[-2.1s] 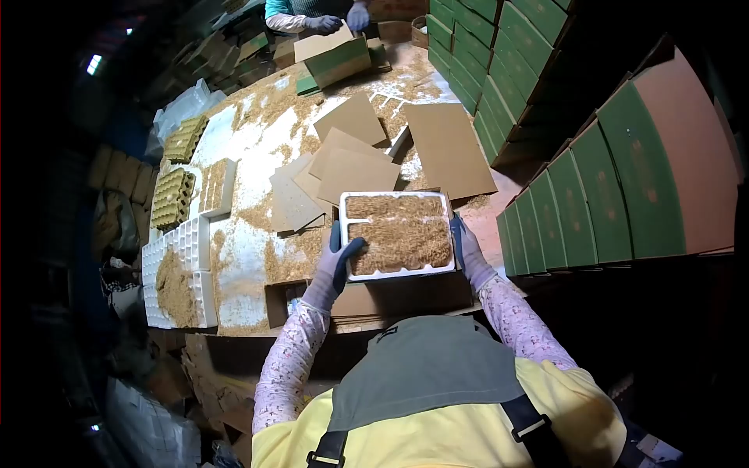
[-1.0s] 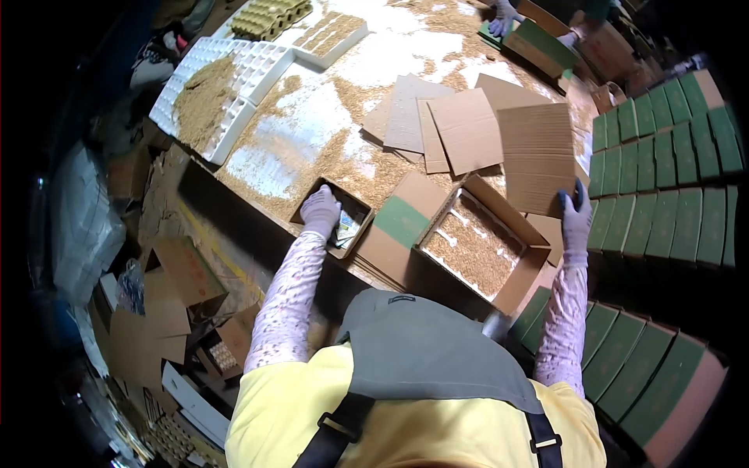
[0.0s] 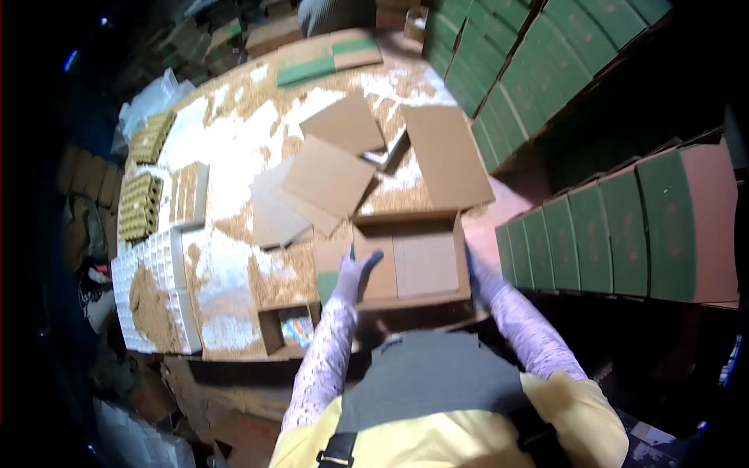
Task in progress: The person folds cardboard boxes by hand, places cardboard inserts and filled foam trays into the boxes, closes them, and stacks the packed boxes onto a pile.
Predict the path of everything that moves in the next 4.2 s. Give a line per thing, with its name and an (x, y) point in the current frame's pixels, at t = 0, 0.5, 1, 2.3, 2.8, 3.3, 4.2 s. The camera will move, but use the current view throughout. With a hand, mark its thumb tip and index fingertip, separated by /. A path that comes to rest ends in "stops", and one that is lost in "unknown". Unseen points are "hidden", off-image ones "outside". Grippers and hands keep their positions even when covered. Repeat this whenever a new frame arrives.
green and brown cardboard box: (410, 263) (430, 157) (727, 195) (691, 110) stops
green and brown cardboard box: hidden (452, 310) (452, 310) (452, 310) (380, 304) (300, 372) (340, 326)
stack of green boxes: (603, 234) (603, 234) (603, 234) (598, 147) (579, 164) stops
left hand: (382, 261)/(355, 249) (361, 236)/(374, 211) unknown
right hand: (453, 246)/(460, 237) (670, 341)/(672, 309) (707, 235)/(709, 213) (570, 208)/(555, 198) (445, 290)/(452, 281) (417, 232)/(431, 250) (430, 288)/(428, 273)

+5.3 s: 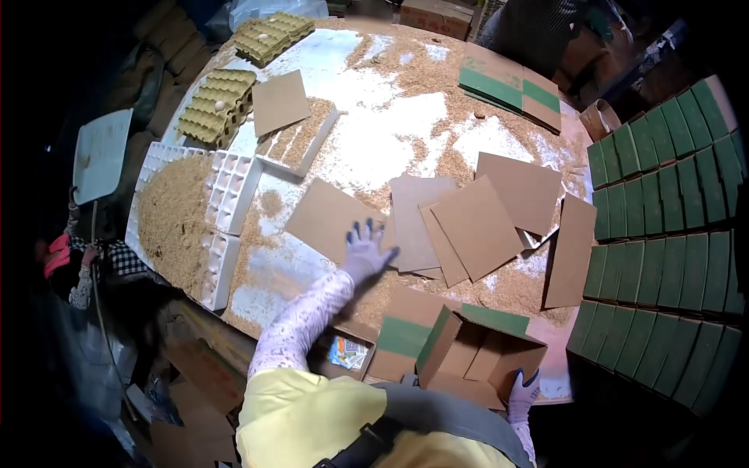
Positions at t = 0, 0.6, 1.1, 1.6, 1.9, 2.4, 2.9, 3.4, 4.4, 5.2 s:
green and brown cardboard box: (480, 355) (480, 352) (487, 360) (463, 381) (482, 359) (480, 352) stops
filled white foam tray: (298, 138) (311, 154) (387, 258) (498, 362) (484, 354) (474, 353) (474, 353) (474, 353) (474, 353) hidden
cardboard insert sheet: (477, 227) (477, 227) (477, 227) (477, 227) (477, 227) (473, 234) (460, 240) (465, 236) (598, 352) (484, 358)
cardboard insert sheet: (334, 222) (373, 225) stops
left hand: (388, 242)/(375, 224) (294, 181)/(295, 183) (328, 280)/(337, 261) (461, 374)/(462, 350) (450, 361)/(440, 347) (359, 372)/(348, 363) (346, 346)/(333, 333) (329, 355)/(318, 347) (396, 369)/(394, 360) (469, 344)/(454, 319)
right hand: (521, 372)/(531, 366) (521, 373)/(530, 369) (530, 365)/(527, 356) (535, 356)/(526, 346) (541, 356)/(537, 345) (493, 249)/(506, 216) (490, 266)/(508, 234) (503, 255)/(506, 241) (588, 380)/(601, 363) (516, 359)/(514, 351)

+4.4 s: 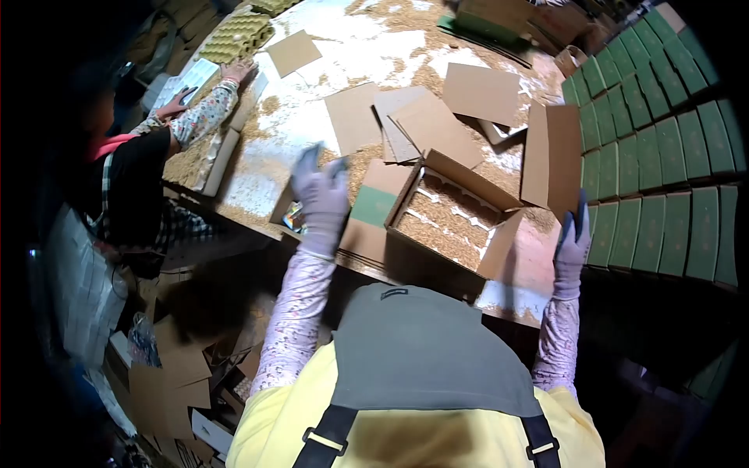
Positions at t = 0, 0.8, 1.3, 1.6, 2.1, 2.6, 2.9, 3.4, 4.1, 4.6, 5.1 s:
green and brown cardboard box: (454, 222) (448, 222) (580, 154) hidden hidden hidden hidden hidden hidden hidden hidden
green and brown cardboard box: hidden hidden (455, 242) (455, 242) (455, 242) (455, 242) (430, 228) (478, 244) (455, 230) (446, 214) (451, 205)
cardboard insert sheet: (563, 158) (460, 242) (460, 242) hidden hidden hidden hidden hidden hidden hidden hidden
left hand: (353, 180)/(352, 170) (438, 204)/(424, 187) (503, 141)/(514, 142) (720, 134)/(727, 145) unknown
right hand: (568, 214)/(578, 194) (494, 243)/(493, 242) (676, 316)/(679, 299) unknown

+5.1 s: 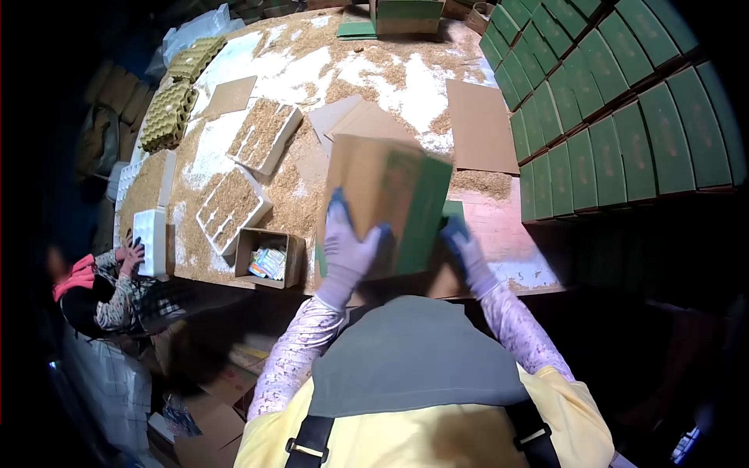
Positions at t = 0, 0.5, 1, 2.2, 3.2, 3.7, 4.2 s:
green and brown cardboard box: (384, 208) (398, 232) (403, 238) (386, 230) (360, 226) (387, 227) (453, 252)
filled white foam tray: (232, 211) (232, 211) (236, 201) (385, 229) (355, 225) hidden hidden
cardboard insert sheet: (374, 123) (374, 123) (374, 123) (374, 123) (411, 111) (383, 229) (510, 258)
left hand: (378, 237)/(361, 205) (314, 221)/(290, 193) (209, 225)/(214, 217) (353, 241)/(337, 225) (295, 225)/(295, 214) (350, 222)/(330, 210) (404, 251)/(389, 224)
right hand: (442, 236)/(443, 220) (438, 229)/(450, 208) (435, 226)/(444, 219) (444, 179)/(446, 171) (442, 154)/(443, 128) (402, 234)/(397, 213) (495, 247)/(487, 242)

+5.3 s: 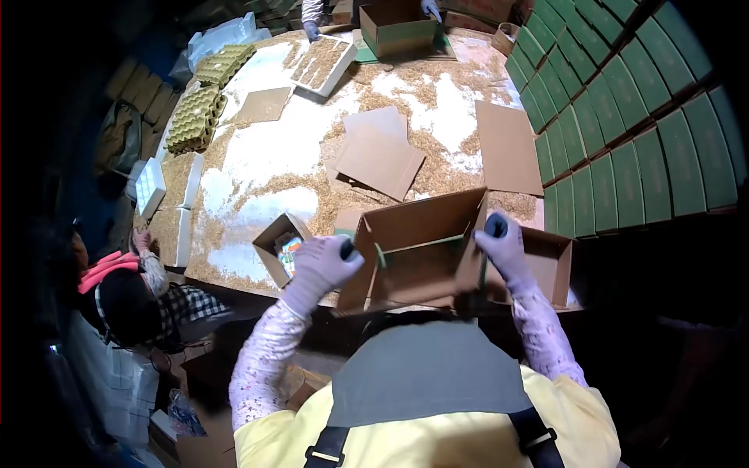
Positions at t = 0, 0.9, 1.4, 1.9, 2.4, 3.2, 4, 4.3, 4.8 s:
green and brown cardboard box: (415, 255) (406, 218) (410, 245) (404, 242) (418, 243) (411, 246) (408, 247) (396, 230) (396, 230)
filled white foam tray: (171, 236) (171, 236) (171, 236) (163, 233) (206, 205) (270, 169) (412, 234) (397, 234) (397, 234)
filled white foam tray: (179, 181) (179, 181) (179, 181) (175, 182) (315, 116) stops
cardboard insert sheet: (380, 161) (380, 161) (380, 161) (380, 161) (380, 161) (380, 161) (380, 161) (373, 157) (436, 134)
left hand: (365, 262)/(352, 250) (381, 238)/(390, 232) (329, 226)/(311, 193) (193, 197)/(181, 200) (247, 192)/(232, 182) (239, 186)/(248, 176) (375, 243)/(359, 224) (355, 235)/(346, 236) (281, 241)/(275, 238)
right hand: (466, 233)/(480, 236) (439, 251)/(447, 225) (454, 241)/(472, 220) (441, 236)/(461, 223) (461, 247)/(478, 229) (463, 236)/(468, 232) (469, 231)/(462, 230) (395, 169)/(404, 139) (460, 155)/(463, 145)

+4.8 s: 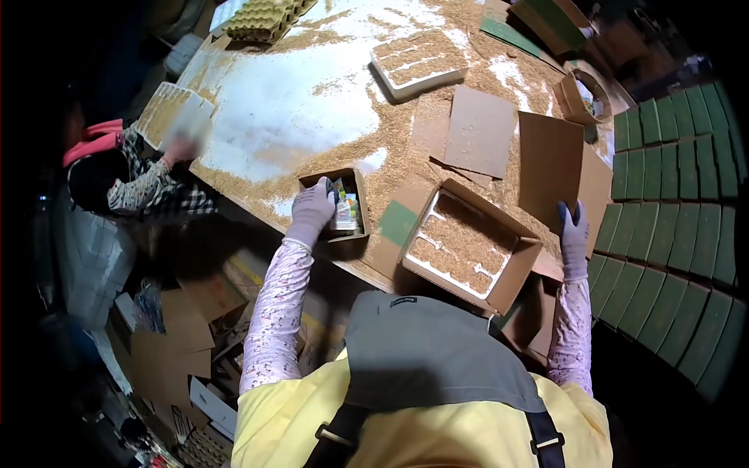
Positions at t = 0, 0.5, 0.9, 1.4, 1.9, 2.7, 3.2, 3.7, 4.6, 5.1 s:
green and brown cardboard box: (468, 248) (474, 258) (465, 254) (559, 317) (554, 325) (562, 333) stops
green and brown cardboard box: hidden hidden hidden (501, 298) (501, 298) (481, 263) (470, 263) (473, 241) (462, 245) (446, 294)
filled white foam tray: hidden (339, 118) (339, 118) (339, 118) (339, 118) (339, 118) (339, 118) (339, 118) (326, 120) (483, 244)
cardboard insert sheet: (550, 167) (478, 260) (573, 350) stops
left hand: (332, 193)/(325, 185) (406, 208)/(413, 192) (447, 229)/(431, 204) (543, 308)/(536, 284) (527, 310)/(514, 286) (419, 246)/(413, 236) (483, 232)/(516, 234) (443, 256)/(447, 235) (281, 128)/(289, 123) (423, 258)/(435, 219)
right hand: (563, 205)/(568, 195) (470, 279)/(475, 249) (498, 267)/(498, 261) (578, 347)/(571, 347) (579, 359)/(575, 359) (531, 249)/(527, 267) (488, 327)/(485, 304) (482, 302)/(494, 288) (503, 279)/(514, 267) (519, 279)/(508, 266)

